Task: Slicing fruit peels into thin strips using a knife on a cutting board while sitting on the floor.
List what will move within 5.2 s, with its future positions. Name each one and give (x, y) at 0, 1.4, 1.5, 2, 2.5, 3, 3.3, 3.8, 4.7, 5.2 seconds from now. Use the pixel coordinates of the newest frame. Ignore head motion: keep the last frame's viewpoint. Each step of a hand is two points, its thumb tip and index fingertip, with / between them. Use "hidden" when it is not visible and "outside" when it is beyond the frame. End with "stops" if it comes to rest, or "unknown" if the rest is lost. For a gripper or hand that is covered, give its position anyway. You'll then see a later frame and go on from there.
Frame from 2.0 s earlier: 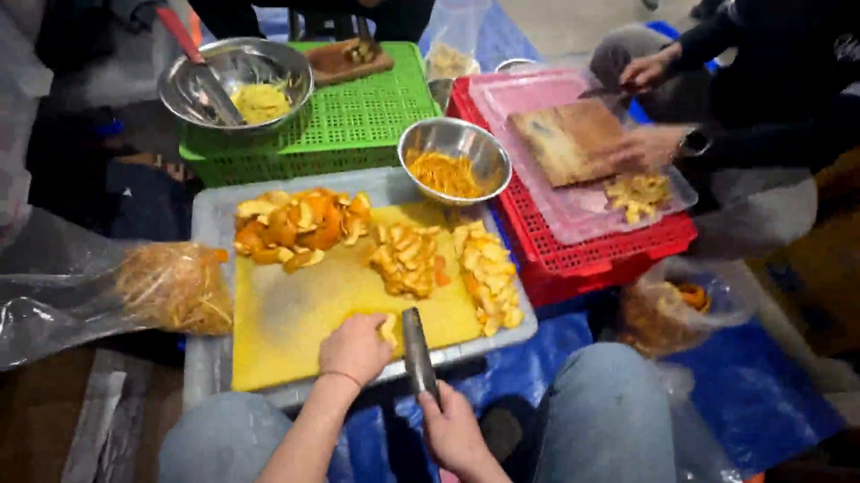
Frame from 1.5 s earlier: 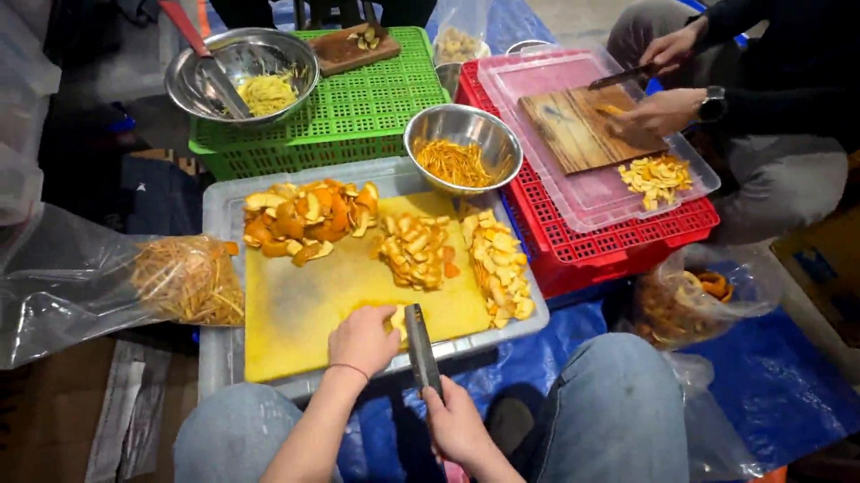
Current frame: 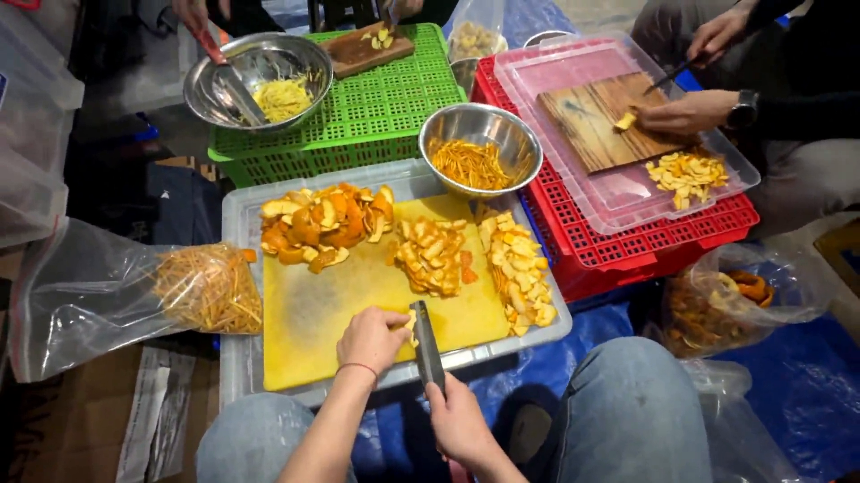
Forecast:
knife with pink handle: (433, 372) (466, 382) (476, 381) (488, 385) (451, 396) (446, 391) (441, 390) (435, 391) (442, 376) (441, 374)
left hand: (406, 331)/(409, 321) (441, 289)/(437, 285) (489, 265)/(487, 261) (419, 299)/(425, 294) (413, 332)/(420, 320) (415, 329)/(419, 336) (412, 320)/(421, 317) (413, 323)/(421, 324) (416, 322)/(420, 334) (416, 322)/(420, 326)
right hand: (431, 382)/(431, 399) (461, 389)/(451, 401) (474, 393)/(460, 402) (484, 393)/(472, 403) (448, 406)/(442, 422) (444, 400)/(436, 416) (439, 399)/(432, 414) (431, 399)/(421, 413) (439, 386)/(433, 404) (439, 384)/(436, 399)

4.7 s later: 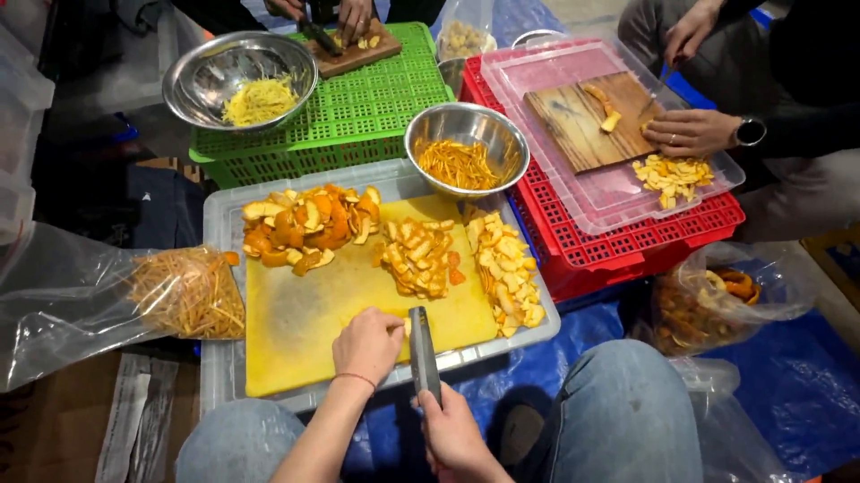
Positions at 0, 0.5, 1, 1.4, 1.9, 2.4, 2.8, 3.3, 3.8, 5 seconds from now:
knife with pink handle: (426, 378) (425, 377) (431, 381) (434, 383) (437, 379) (435, 388) (451, 376) (474, 374) (456, 372) (439, 395)
piece of orange peel: (406, 326) (403, 324) (403, 325) (397, 327) (397, 325) (409, 337) (419, 348) (428, 320) hidden hidden
left hand: (398, 324)/(404, 336) (399, 324)/(404, 328) (398, 325)/(403, 334) (397, 323)/(397, 316) (392, 327)/(391, 312) (502, 243)/(492, 234) (408, 276)/(413, 271) (415, 301)/(416, 299) (311, 290)/(312, 283) (388, 327)/(388, 328)
right hand: (423, 389)/(416, 407) (422, 387)/(419, 403) (432, 398)/(434, 409) (438, 401)/(442, 411) (443, 401)/(449, 410) (436, 408)/(440, 417) (443, 389)/(448, 402) (465, 386)/(464, 403) (447, 387)/(445, 402) (433, 409)/(436, 424)

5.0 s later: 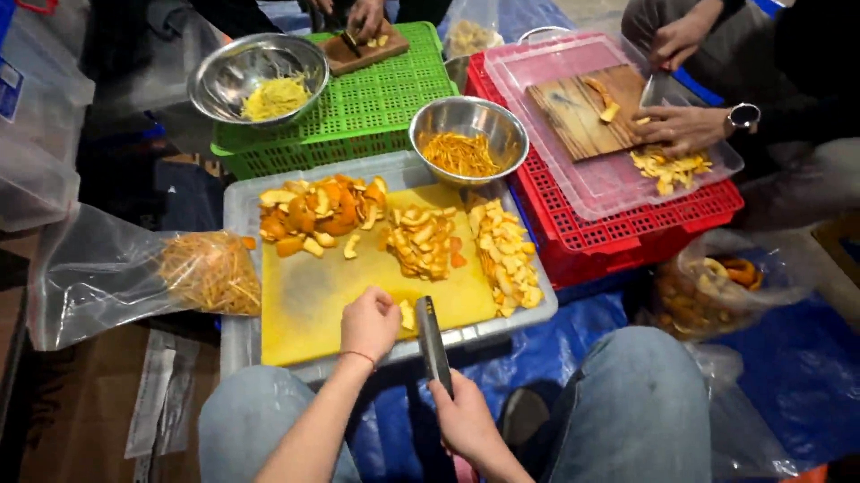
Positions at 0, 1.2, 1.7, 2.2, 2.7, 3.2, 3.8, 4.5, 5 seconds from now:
knife with pink handle: (438, 368) (426, 355) (423, 356) (422, 363) (459, 339) (516, 346) (492, 348) (468, 351) (429, 363)
curved piece of orange peel: (352, 246) (352, 246) (352, 246) (352, 246) (352, 246) (352, 246) (352, 246) (356, 239) (401, 300)
left hand: (392, 307)/(392, 309) (398, 319)/(398, 315) (399, 319)/(397, 316) (394, 316)/(389, 304) (380, 307)/(366, 307) (466, 253)/(463, 247) (421, 266)/(410, 264) (347, 249)/(347, 246) (395, 307)/(392, 305)
right hand: (432, 380)/(434, 394) (421, 366)/(419, 380) (417, 367)/(417, 379) (425, 379)/(429, 391) (455, 350)/(449, 366) (509, 350)/(495, 348) (486, 354)/(472, 351) (461, 360)/(450, 365) (425, 376)/(426, 388)

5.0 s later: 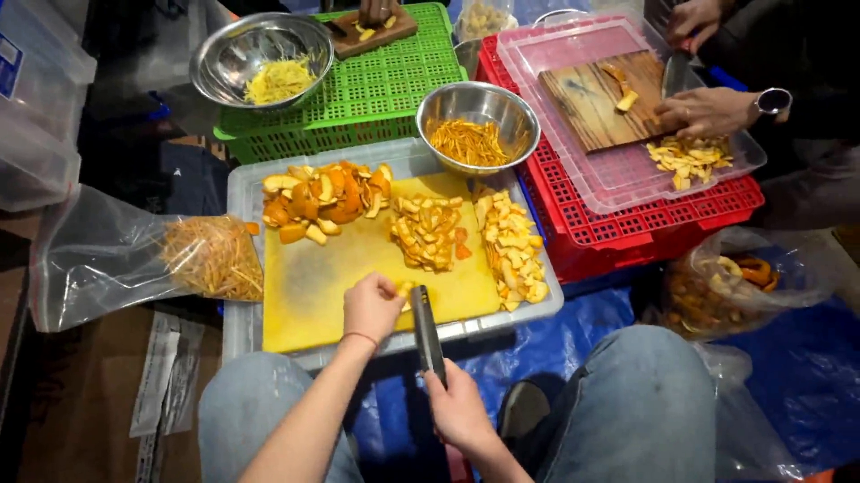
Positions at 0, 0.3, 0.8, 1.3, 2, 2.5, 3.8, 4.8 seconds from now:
knife with pink handle: (431, 357) (430, 356) (428, 355) (427, 347) (423, 348) (424, 352) (443, 342) (510, 315)
curved piece of orange peel: (404, 291) (406, 300) (409, 304) (405, 308) (405, 310) (403, 314) (414, 294) (410, 292)
left hand: (399, 298)/(395, 297) (399, 303)/(398, 304) (397, 306)/(402, 307) (398, 307)/(388, 299) (402, 304)/(386, 299) (404, 316)/(396, 315) (398, 298)/(387, 296) (413, 296)/(406, 285)
right hand: (427, 370)/(427, 383) (425, 369)/(422, 379) (424, 368)/(421, 378) (424, 362)/(424, 372) (419, 362)/(418, 373) (424, 368)/(425, 380) (440, 356)/(439, 367) (500, 326)/(488, 330)

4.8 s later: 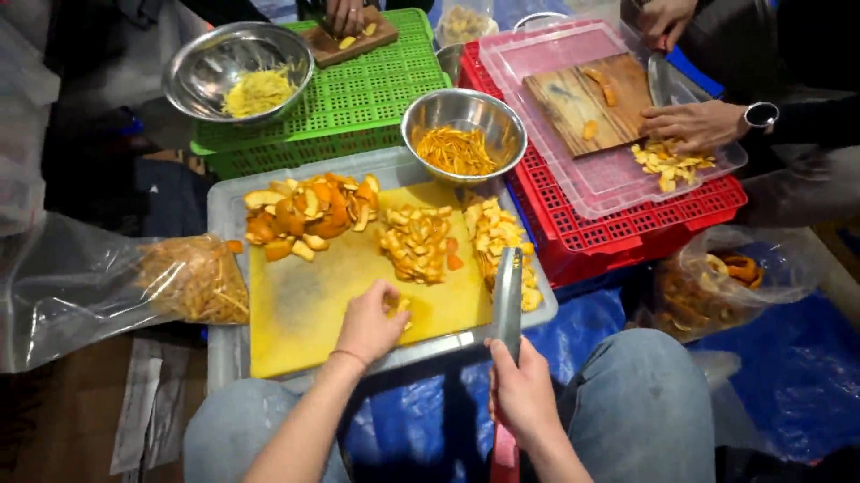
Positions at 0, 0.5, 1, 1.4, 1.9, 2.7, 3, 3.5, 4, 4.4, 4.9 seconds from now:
knife with pink handle: (505, 329) (490, 337) (486, 337) (472, 323) (446, 357) (423, 370) (423, 368) (419, 360) (413, 359) stops
piece of orange peel: (302, 251) (302, 251) (302, 251) (308, 252) (337, 274) (390, 314) (391, 316) (390, 318) (389, 319) stops
left hand: (406, 312)/(398, 301) (412, 300)/(409, 284) (298, 260)/(292, 254) (316, 259)/(305, 247) (338, 293)/(337, 286) (387, 315)/(390, 310) (384, 319)/(386, 319) (380, 321)/(384, 318) (378, 321)/(384, 321) (382, 323)/(382, 324) (379, 321)/(378, 327)
right hand: (496, 341)/(483, 345) (479, 347)/(472, 356) (472, 354)/(475, 373) (462, 326)/(463, 321) (441, 374)/(433, 382) (422, 388)/(429, 401) (423, 385)/(426, 400) (416, 374)/(416, 386) stops

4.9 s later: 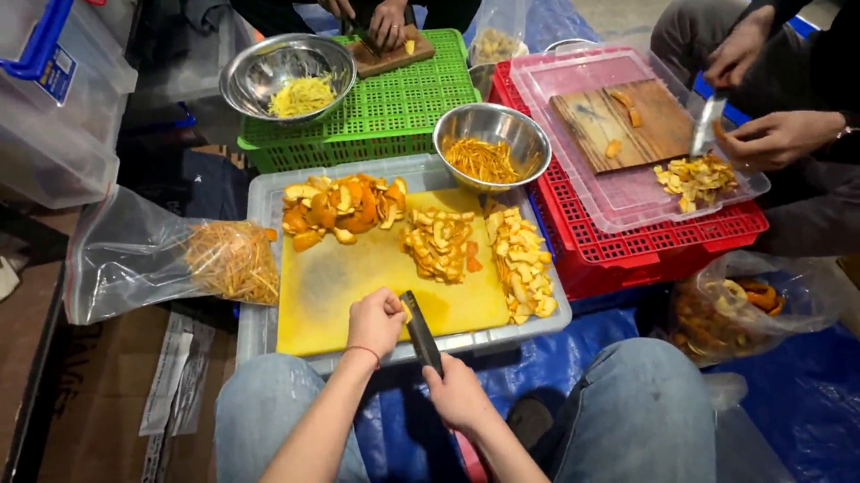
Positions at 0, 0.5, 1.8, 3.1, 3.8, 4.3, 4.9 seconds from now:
knife with pink handle: (427, 353) (433, 364) (484, 367) (459, 363) (464, 370) (463, 367) (493, 361)
piece of orange peel: (404, 313) (408, 311) hidden (406, 298) (432, 312) (441, 317) (446, 316)
left hand: (399, 314)/(398, 318) (404, 306)/(400, 307) (432, 301)/(432, 299) (415, 299)/(411, 293) (426, 309)/(419, 299) stops
right hand: (429, 367)/(432, 380) (437, 381)/(435, 382) (474, 379)/(471, 392) (450, 374)/(450, 388) (464, 397)/(462, 397) (467, 403)/(470, 394) (495, 377)/(495, 381)

